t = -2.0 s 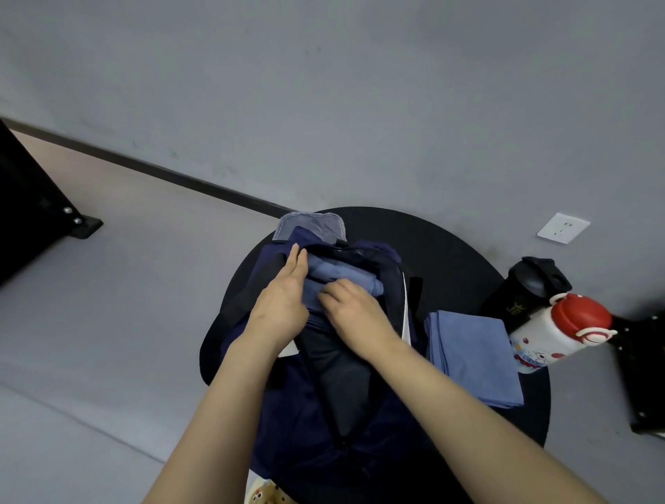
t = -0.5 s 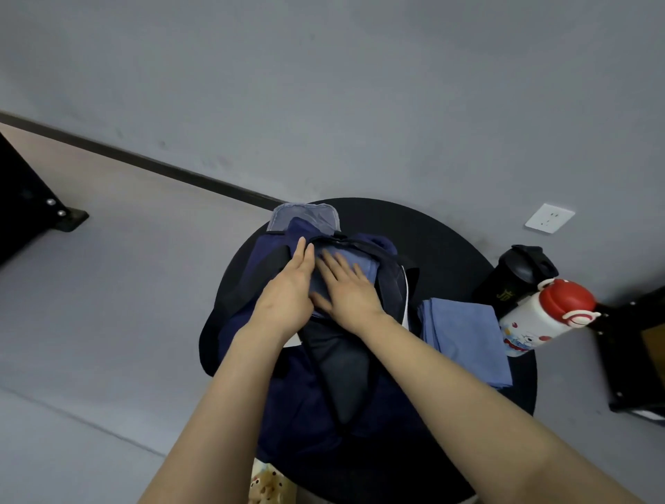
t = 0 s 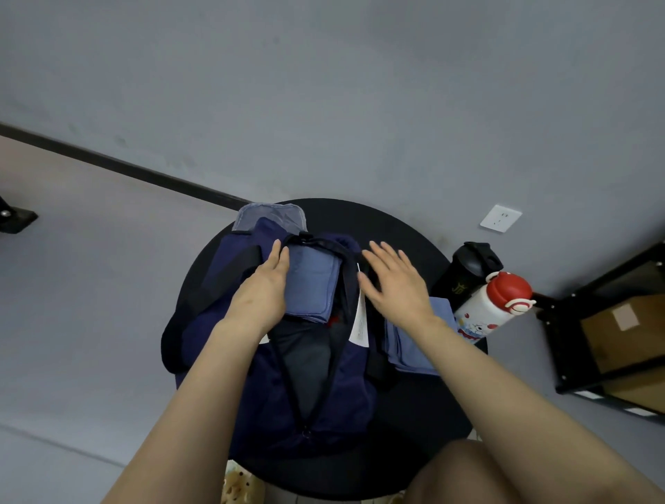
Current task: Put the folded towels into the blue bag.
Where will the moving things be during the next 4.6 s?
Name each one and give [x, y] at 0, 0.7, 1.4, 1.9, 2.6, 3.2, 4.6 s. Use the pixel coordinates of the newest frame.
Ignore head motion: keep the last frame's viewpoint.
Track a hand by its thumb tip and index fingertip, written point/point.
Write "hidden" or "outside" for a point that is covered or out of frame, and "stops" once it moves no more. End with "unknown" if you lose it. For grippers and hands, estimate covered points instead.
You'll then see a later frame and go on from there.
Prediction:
folded blue towel: [420, 339] [421, 332] [425, 327] [410, 324] [424, 308] [371, 253] [289, 284]
left hand: [262, 291]/[280, 240] [263, 292]/[283, 243] [263, 291]/[284, 243] [263, 292]/[283, 243] [260, 292]/[282, 243] [252, 295]/[273, 243] [236, 285]/[253, 229]
right hand: [360, 272]/[365, 249] [438, 339]/[458, 327] [450, 325]/[459, 315] [399, 336]/[430, 305] [427, 326]/[440, 313] [389, 279]/[390, 241] [301, 300]/[283, 267]

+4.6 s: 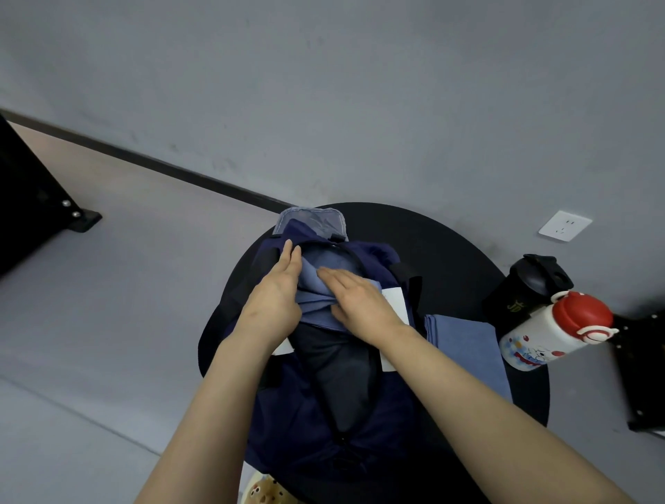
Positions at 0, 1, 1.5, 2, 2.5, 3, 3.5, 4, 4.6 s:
navy blue duffel bag: [317, 353] [323, 354] [321, 352] [321, 349] [322, 349] [317, 348] [321, 354] [328, 351] [329, 347]
folded blue towel: [330, 296] [341, 293] [340, 281] [339, 280] [341, 280] [336, 284] [344, 283] [345, 289] [345, 289]
left hand: [277, 297]/[295, 238] [281, 299]/[301, 239] [286, 291]/[305, 231] [288, 290]/[305, 232] [289, 289]/[305, 232] [277, 294]/[300, 232] [290, 295]/[310, 237] [293, 301]/[312, 246] [302, 300]/[321, 248]
right hand: [342, 313]/[323, 277] [410, 303]/[418, 311] [364, 306]/[357, 292] [306, 322]/[311, 267] [307, 297]/[310, 266] [297, 305]/[305, 264] [312, 303]/[313, 264] [412, 280]/[413, 250] [476, 356]/[474, 330]

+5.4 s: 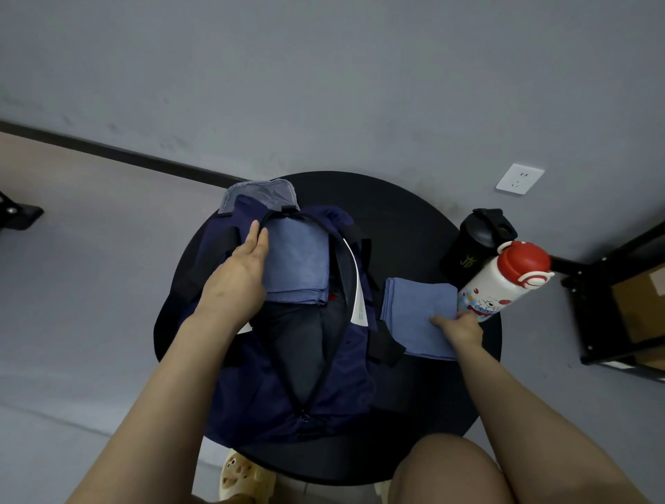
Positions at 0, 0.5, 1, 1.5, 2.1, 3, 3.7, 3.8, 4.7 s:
folded blue towel: [420, 317] [409, 310] [407, 309] [416, 289] [341, 247] [273, 262] [282, 258] stops
left hand: [240, 277]/[259, 221] [240, 277]/[258, 222] [239, 279]/[259, 223] [237, 280]/[257, 224] [228, 284]/[250, 226] [219, 282]/[235, 221] [226, 277]/[237, 217] [224, 277]/[237, 217] [216, 273]/[227, 209]
right hand: [433, 317]/[451, 318] [417, 343]/[421, 310] [413, 335]/[401, 294] [430, 318]/[428, 283] [377, 275]/[368, 234] [271, 276]/[264, 239] [261, 271]/[261, 232] [263, 272]/[259, 233] [273, 272]/[260, 251]

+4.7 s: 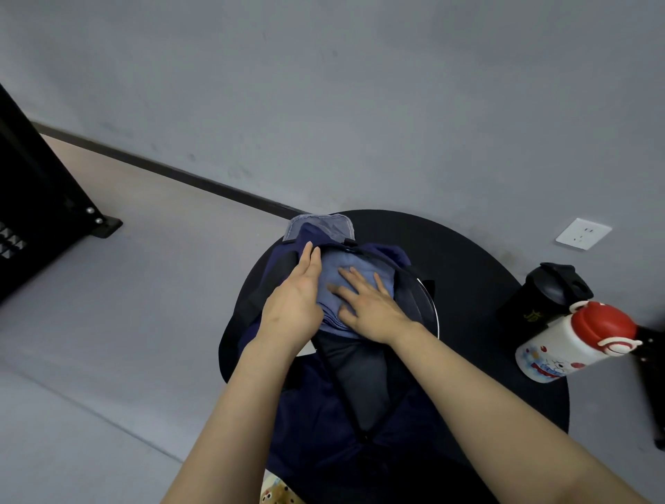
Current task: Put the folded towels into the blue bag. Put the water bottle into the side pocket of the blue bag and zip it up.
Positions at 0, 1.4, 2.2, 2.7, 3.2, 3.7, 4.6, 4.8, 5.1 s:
navy blue duffel bag: [335, 355] [338, 359] [340, 358] [341, 359] [337, 350] [325, 352] [333, 347] [330, 353] [323, 367]
left hand: [297, 302]/[312, 243] [310, 305]/[311, 262] [363, 316]/[350, 285] [403, 352]/[353, 295] [379, 365]/[361, 304] [316, 360]/[339, 308] [380, 329]/[368, 293] [371, 337]/[370, 302] [358, 354]/[367, 319]
right hand: [339, 305]/[327, 283] [406, 298]/[419, 267] [369, 300]/[357, 290] [346, 279]/[335, 252] [343, 283]/[334, 257] [377, 309]/[378, 280] [381, 289]/[387, 265] [390, 306]/[400, 281] [390, 337]/[404, 307]

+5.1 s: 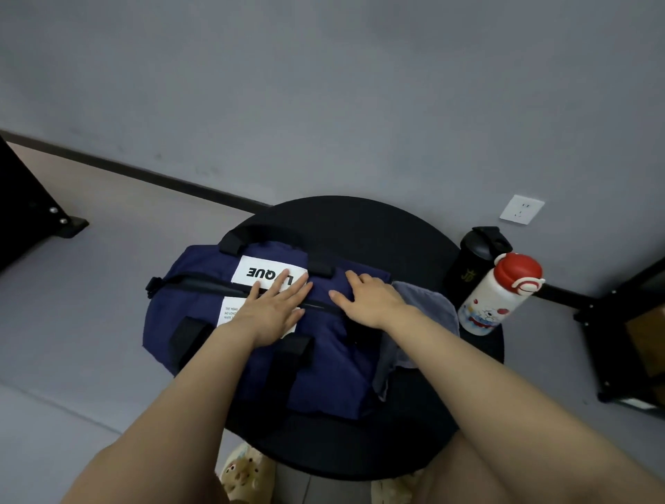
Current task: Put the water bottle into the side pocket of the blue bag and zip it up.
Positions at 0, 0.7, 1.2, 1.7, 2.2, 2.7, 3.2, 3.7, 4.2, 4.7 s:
navy blue duffel bag: [270, 322] [273, 323] [273, 322] [279, 314] [280, 310] [280, 302] [285, 320] [275, 337] [283, 326] [287, 325]
white water bottle with red lid: [499, 295] [499, 295] [499, 294] [499, 295] [421, 276] [398, 274] [406, 310] [398, 324] [387, 325] [388, 324]
left hand: [301, 307]/[310, 277] [391, 341]/[381, 290] [375, 314]/[366, 300] [371, 280]/[362, 278] [371, 275]/[364, 274] [370, 257]/[366, 270] [385, 294]/[389, 298] [379, 327]/[373, 306] [390, 284]/[387, 284] [405, 299]/[397, 293]
right hand: [330, 291]/[347, 268] [454, 280]/[472, 251] [496, 285]/[549, 264] [492, 279]/[533, 269] [420, 270]/[455, 251] [390, 280]/[422, 252] [401, 325]/[423, 285] [391, 343]/[415, 294] [382, 342]/[392, 292] [387, 339]/[395, 295]

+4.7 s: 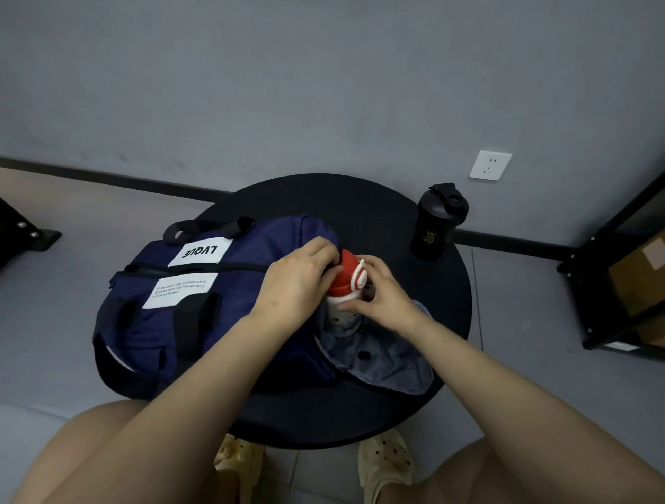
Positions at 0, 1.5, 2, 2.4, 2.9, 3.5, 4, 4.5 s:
white water bottle with red lid: [344, 293] [330, 275] [337, 277] [329, 276] [336, 280] [345, 278] [342, 278] [344, 272]
left hand: [340, 263]/[334, 257] [345, 310]/[363, 295] [310, 276]/[321, 253] [292, 237]/[294, 229] [335, 226]/[332, 227] [342, 280]/[358, 228] [337, 280]/[346, 233] [335, 292]/[340, 242]
right hand: [335, 306]/[345, 263] [371, 304]/[373, 306] [334, 287]/[342, 240] [326, 281]/[335, 243] [323, 279]/[336, 237] [336, 290]/[347, 255] [335, 292]/[350, 271] [339, 289]/[350, 268]

